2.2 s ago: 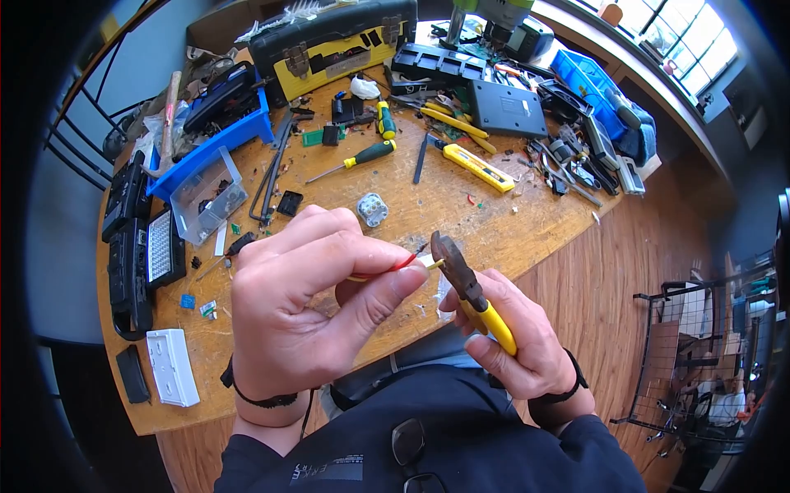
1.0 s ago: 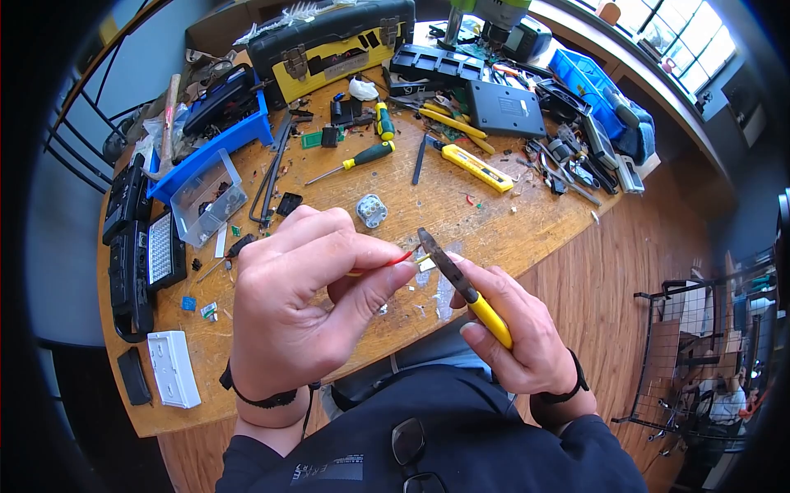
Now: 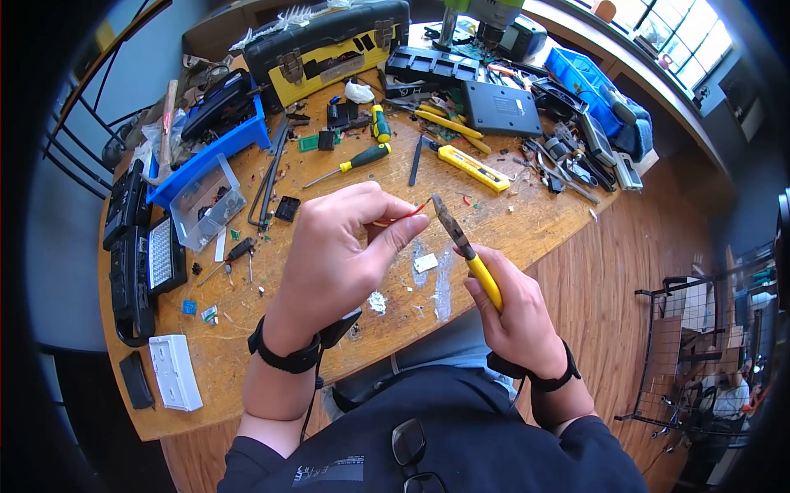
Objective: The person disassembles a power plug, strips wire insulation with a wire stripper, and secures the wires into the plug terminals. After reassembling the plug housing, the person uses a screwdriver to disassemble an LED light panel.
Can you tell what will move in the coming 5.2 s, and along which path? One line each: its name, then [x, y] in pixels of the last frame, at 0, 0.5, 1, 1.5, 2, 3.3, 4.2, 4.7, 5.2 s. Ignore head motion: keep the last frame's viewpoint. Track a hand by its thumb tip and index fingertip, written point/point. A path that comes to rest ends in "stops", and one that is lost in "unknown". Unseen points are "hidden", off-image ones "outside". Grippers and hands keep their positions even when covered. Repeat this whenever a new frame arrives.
red and yellow wires: [410, 216] [401, 216] [379, 213] [373, 233] [378, 241] [395, 240] [404, 228] [406, 232] [408, 234]
yellow-handled side cutters: [468, 250] [463, 258] [452, 251] [450, 264] [453, 272] [460, 274] [469, 267] [467, 262] [487, 263]
left hand: [418, 225]/[405, 222] [409, 226]/[398, 229] [381, 217]/[374, 238] [378, 245]/[377, 247] [389, 255]/[387, 243] [397, 250]/[393, 248] [406, 240]/[410, 215] [409, 246]/[408, 230] [404, 245]/[407, 222]
right hand: [471, 282]/[467, 249] [462, 316]/[441, 262] [448, 283]/[439, 231] [441, 320]/[415, 275] [442, 332]/[422, 257] [456, 322]/[444, 256] [469, 302]/[486, 220] [471, 300]/[489, 219] [479, 298]/[495, 222]

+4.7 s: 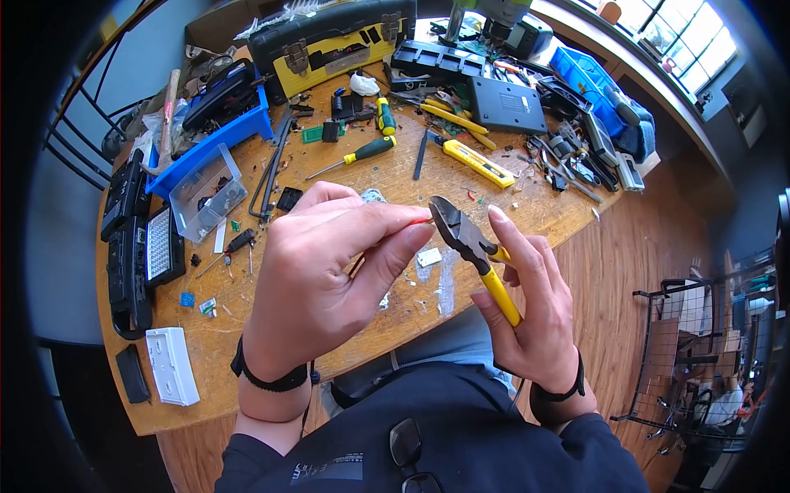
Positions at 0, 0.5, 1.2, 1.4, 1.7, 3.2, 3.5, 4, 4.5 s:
red and yellow wires: [420, 222] [422, 223] [425, 253] [426, 257] [424, 259] [399, 199] [384, 202] [418, 197] [428, 204]
yellow-handled side cutters: [478, 255] [499, 256] [480, 277] [478, 280] [476, 284] [541, 204] [546, 209] [502, 223] [499, 209]
left hand: [423, 236]/[423, 219] [417, 235]/[421, 212] [418, 268]/[428, 248] [417, 277]/[416, 258] [415, 280]/[407, 263] [398, 210]/[411, 199] [396, 205]/[405, 196] [421, 194]/[423, 197] [429, 192]/[432, 213]
right hand: [480, 294]/[502, 212] [489, 292]/[508, 214] [480, 328]/[472, 245] [478, 331]/[469, 252] [476, 335]/[466, 255] [540, 228]/[561, 199] [550, 229]/[569, 195] [518, 243]/[523, 207] [504, 225]/[515, 194]

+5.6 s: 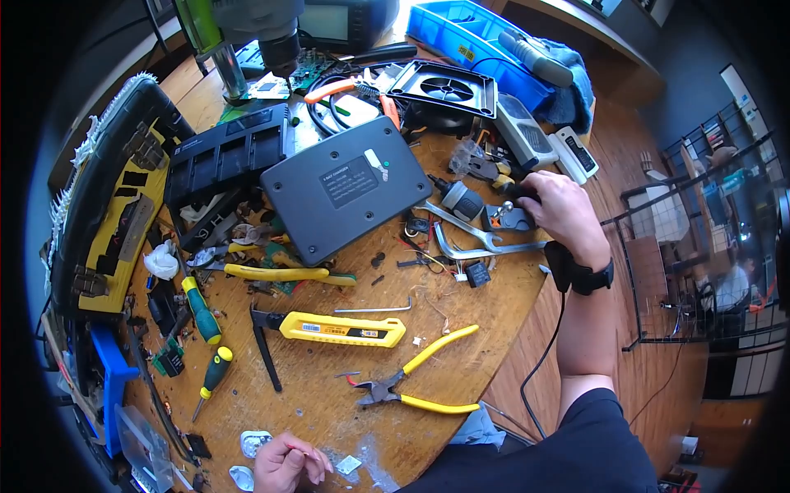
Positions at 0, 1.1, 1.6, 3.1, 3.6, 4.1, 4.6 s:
black-and-yellow combination pliers: [512, 187] [562, 199] [581, 230] [519, 188] [517, 195] [528, 204] [528, 204]
small clear plastic bag: [469, 158] [507, 138] [448, 234] [373, 281] stops
orange-handled wire stripper: [360, 92] [360, 92] [360, 92] [360, 92] [360, 92] [360, 92] [329, 91]
right hand: [526, 199]/[530, 189] [606, 237]/[573, 236] [620, 314]/[581, 276] [531, 206]/[544, 192] [529, 207]/[536, 198] [552, 150]/[558, 152] [322, 74]/[329, 83]

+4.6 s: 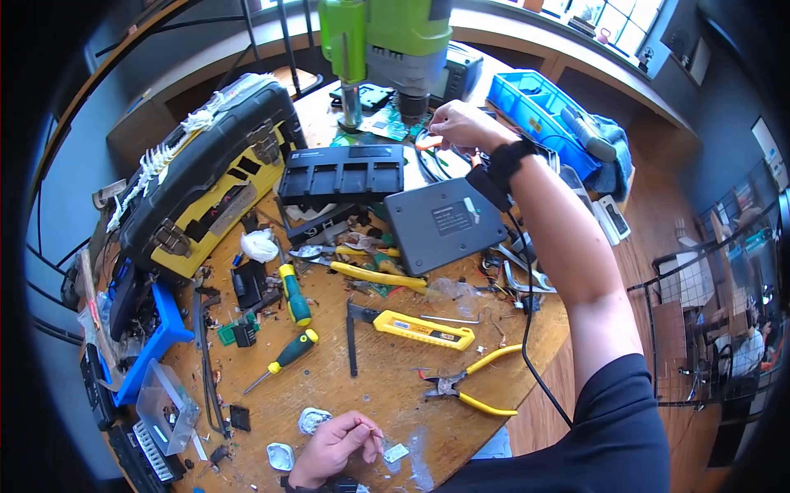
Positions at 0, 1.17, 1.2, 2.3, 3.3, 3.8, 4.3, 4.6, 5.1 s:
red and yellow wires: [373, 433] [363, 428] [362, 427] outside hidden hidden hidden hidden hidden
orange-handled wire stripper: [431, 142] [522, 76] [532, 74] outside outside outside outside outside outside
right hand: [437, 130]/[439, 138] [567, 82]/[551, 79] [584, 93]/[564, 89] outside outside outside outside outside outside

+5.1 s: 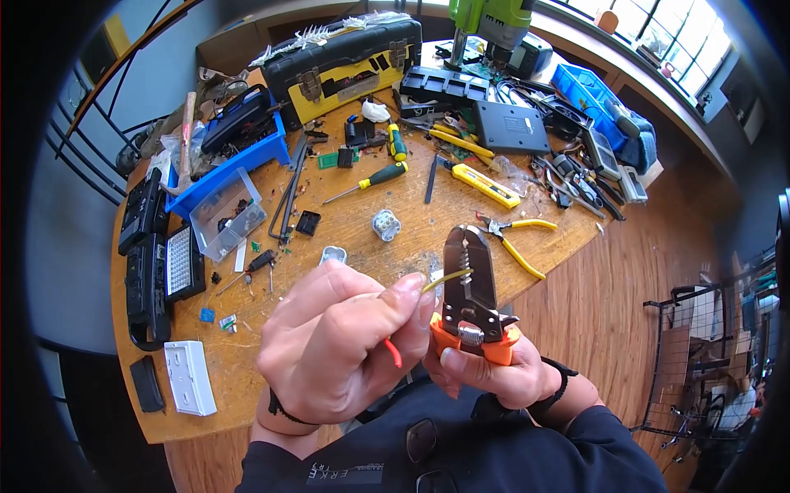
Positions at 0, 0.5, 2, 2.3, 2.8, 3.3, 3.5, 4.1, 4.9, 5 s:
red and yellow wires: [401, 318] [413, 321] [397, 302] [395, 296] [395, 296] [403, 297] [411, 290] [441, 323] [431, 331] [429, 330]
orange-handled wire stripper: [470, 313] [470, 309] [485, 306] [480, 306] [485, 307] [490, 306] [509, 303] [501, 331] [504, 326] [504, 323]
left hand: [412, 291]/[404, 285] [418, 293]/[417, 295] [432, 287]/[408, 300] [434, 287]/[401, 291] [434, 289]/[400, 293] [444, 291]/[413, 297] [428, 297]/[422, 288] [469, 360]/[470, 321] [476, 350]/[466, 317] [475, 343]/[463, 312]
right hand: [441, 361]/[423, 352] [438, 346]/[429, 331] [500, 311]/[534, 255] [499, 312]/[530, 255] [484, 308]/[527, 259] [489, 306]/[532, 264] [503, 301]/[543, 265] [512, 307]/[540, 277] [520, 303]/[549, 265] [517, 303]/[548, 266]

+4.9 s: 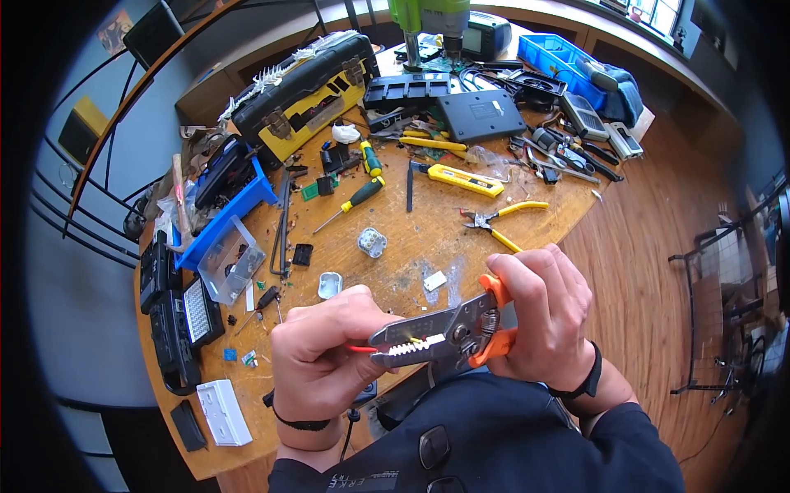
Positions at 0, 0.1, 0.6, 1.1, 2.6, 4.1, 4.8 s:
red and yellow wires: [365, 349] [364, 348] [369, 335] [368, 331] [355, 331] [352, 343] [355, 339]
left hand: [412, 363]/[404, 331] [413, 355]/[400, 326] [411, 342]/[396, 316] [410, 340]/[396, 318] [409, 338]/[392, 326] [409, 348]/[398, 322] [410, 329]/[402, 320]
right hand: [477, 305]/[498, 260] [472, 305]/[496, 261] [487, 310]/[491, 257] [469, 308]/[490, 259] [464, 315]/[498, 270] [473, 305]/[500, 260] [472, 304]/[500, 269]

